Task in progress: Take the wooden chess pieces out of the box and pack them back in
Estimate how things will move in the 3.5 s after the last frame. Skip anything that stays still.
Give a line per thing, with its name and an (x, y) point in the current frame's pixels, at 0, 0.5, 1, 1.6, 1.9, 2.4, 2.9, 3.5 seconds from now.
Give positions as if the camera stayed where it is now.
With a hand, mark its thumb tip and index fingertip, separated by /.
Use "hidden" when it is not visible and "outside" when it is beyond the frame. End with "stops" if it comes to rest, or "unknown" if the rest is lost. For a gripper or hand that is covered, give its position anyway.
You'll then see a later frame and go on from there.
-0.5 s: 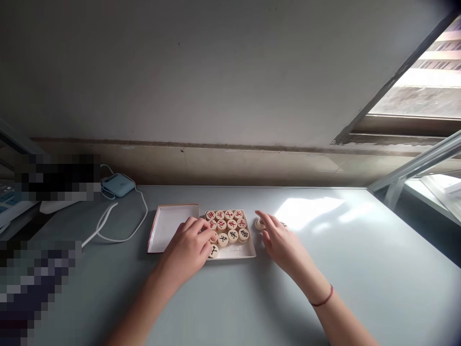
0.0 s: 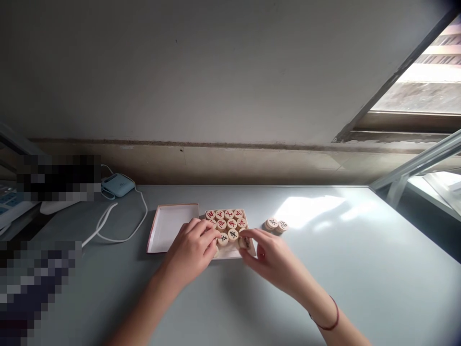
wooden chess piece, black character: (247, 242) (238, 250) (242, 249) (226, 250) stops
wooden chess piece, black character: (242, 242) (229, 249) (226, 252) hidden hidden hidden hidden hidden
wooden chess piece, black character: (273, 223) (273, 223) (273, 223) (273, 223) (273, 223) (271, 222) (246, 240) (256, 232)
wooden chess piece, black character: (269, 227) (269, 227) (269, 227) (269, 227) (269, 227) (268, 225) (241, 242) (239, 249)
left hand: (211, 239)/(220, 241) (215, 245)/(226, 246) (218, 256)/(229, 255) (206, 243)/(215, 247) (212, 247)/(217, 251) (221, 253)/(225, 248) (237, 252)/(243, 231) (237, 250)/(238, 254)
right hand: (247, 247)/(241, 240) (236, 255)/(235, 253) (240, 254)/(240, 252) (232, 256)/(223, 253) (232, 254)/(225, 256) (272, 231)/(264, 218) (243, 245)/(242, 240) (255, 236)/(254, 233)

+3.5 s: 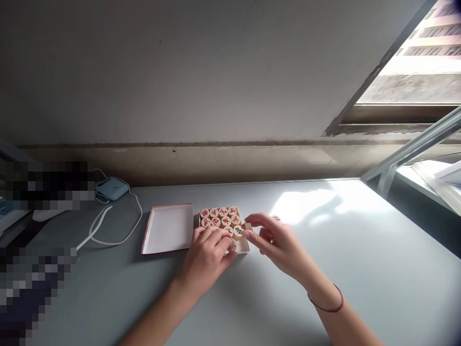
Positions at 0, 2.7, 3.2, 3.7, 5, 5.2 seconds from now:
wooden chess piece, black character: (248, 228) (229, 245) stops
wooden chess piece, black character: (276, 219) hidden (277, 224) (239, 237) (242, 242) (243, 240)
wooden chess piece, black character: hidden hidden (276, 230) (237, 243) (238, 248) (238, 247)
left hand: (231, 247)/(232, 251) (280, 235)/(287, 226) (275, 232)/(278, 231) (243, 244)/(245, 236) (233, 244)/(237, 239) (235, 245)/(237, 244)

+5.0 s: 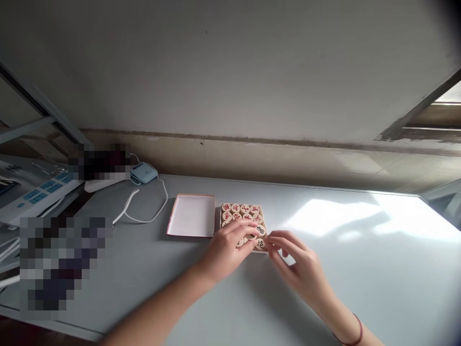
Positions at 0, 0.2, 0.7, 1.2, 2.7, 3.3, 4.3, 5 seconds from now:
cardboard chess box lid: (192, 215) (192, 215) (192, 215) (191, 213) (241, 224) stops
left hand: (255, 240)/(259, 235) (257, 241)/(259, 240) (264, 246)/(263, 246) (213, 226)/(207, 229) (221, 231)/(220, 226) (211, 213)/(213, 217) (211, 194)/(210, 202) (211, 195)/(209, 202)
right hand: (271, 246)/(263, 246) (277, 242)/(269, 244) (279, 246)/(269, 246) (264, 249)/(260, 246) (263, 234)/(256, 222) (272, 217)/(267, 212) (267, 202)/(268, 209) (268, 203)/(270, 209)

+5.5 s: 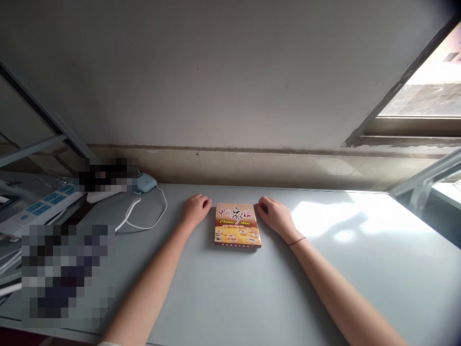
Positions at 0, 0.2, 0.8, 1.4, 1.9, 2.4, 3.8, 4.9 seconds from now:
cardboard chess box lid: (237, 224) (237, 224) (237, 224) (237, 224) (237, 224) (238, 225) (193, 225) (187, 221)
left hand: (208, 200)/(207, 208) (208, 200)/(208, 208) (208, 200)/(208, 208) (208, 200)/(208, 207) (208, 200)/(208, 208) (224, 207)/(225, 209) (208, 220)/(209, 221) (218, 210)/(215, 212)
right hand: (260, 205)/(263, 211) (260, 205)/(263, 211) (259, 205)/(263, 211) (259, 205)/(263, 211) (260, 205)/(262, 211) (252, 203)/(253, 215) (254, 219)/(247, 210) (256, 225)/(248, 212)

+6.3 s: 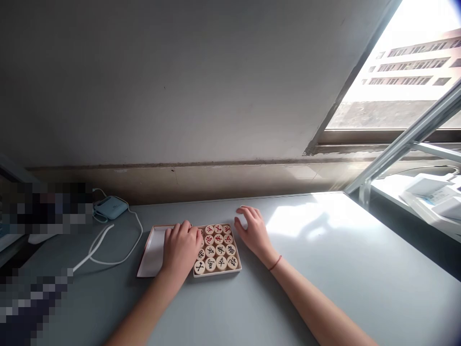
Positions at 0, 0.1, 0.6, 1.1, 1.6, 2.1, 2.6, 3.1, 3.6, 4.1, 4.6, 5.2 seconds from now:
wooden chess piece, red character: hidden hidden hidden hidden (209, 228) (247, 198) (245, 204) stops
wooden chess piece, red character: (209, 230) (209, 230) (209, 230) (209, 230) (209, 230) (209, 230) (209, 230) (209, 230) (206, 230) (228, 214) (251, 207) (250, 205)
left hand: (196, 230)/(195, 236) (197, 231)/(196, 237) (199, 229)/(196, 237) (197, 231)/(198, 235) (208, 225)/(211, 228) (197, 228)/(199, 228) (195, 230)/(199, 232) (195, 230)/(199, 232) (206, 229)/(203, 234) (213, 226)/(214, 233) (200, 229)/(199, 236) (206, 228)/(207, 231)
right hand: (238, 218)/(235, 214) (234, 221)/(230, 217) (235, 220)/(232, 219) (235, 221)/(231, 219) (214, 240)/(210, 233) (245, 204)/(242, 201) (246, 210)/(242, 208) (243, 209)/(240, 204) (232, 221)/(227, 214) (230, 220)/(227, 216) (253, 211)/(250, 208) (234, 220)/(228, 215)

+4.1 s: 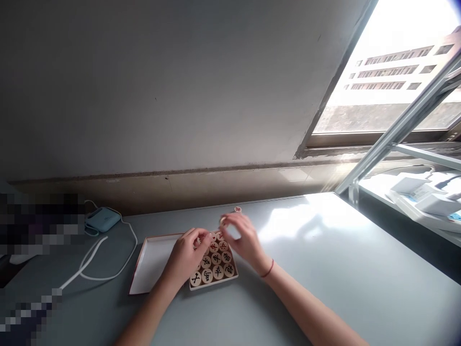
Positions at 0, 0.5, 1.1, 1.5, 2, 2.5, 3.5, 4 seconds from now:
wooden chess piece, red character: (223, 222) (247, 212) (245, 211) (245, 211) hidden hidden hidden hidden
wooden chess piece, red character: hidden hidden (201, 237) (224, 221) (246, 210) stops
left hand: (209, 235)/(210, 241) (196, 239)/(196, 245) (202, 237)/(203, 240) (207, 234)/(206, 231) (202, 233)/(204, 228) (201, 234)/(205, 230) (209, 238)/(207, 243) (214, 233)/(211, 240)
right hand: (225, 228)/(222, 224) (249, 216)/(246, 214) (229, 227)/(223, 222) (228, 227)/(223, 223) (247, 214)/(245, 211) (248, 213)/(244, 211) (224, 230)/(223, 230) (220, 244)/(215, 234)

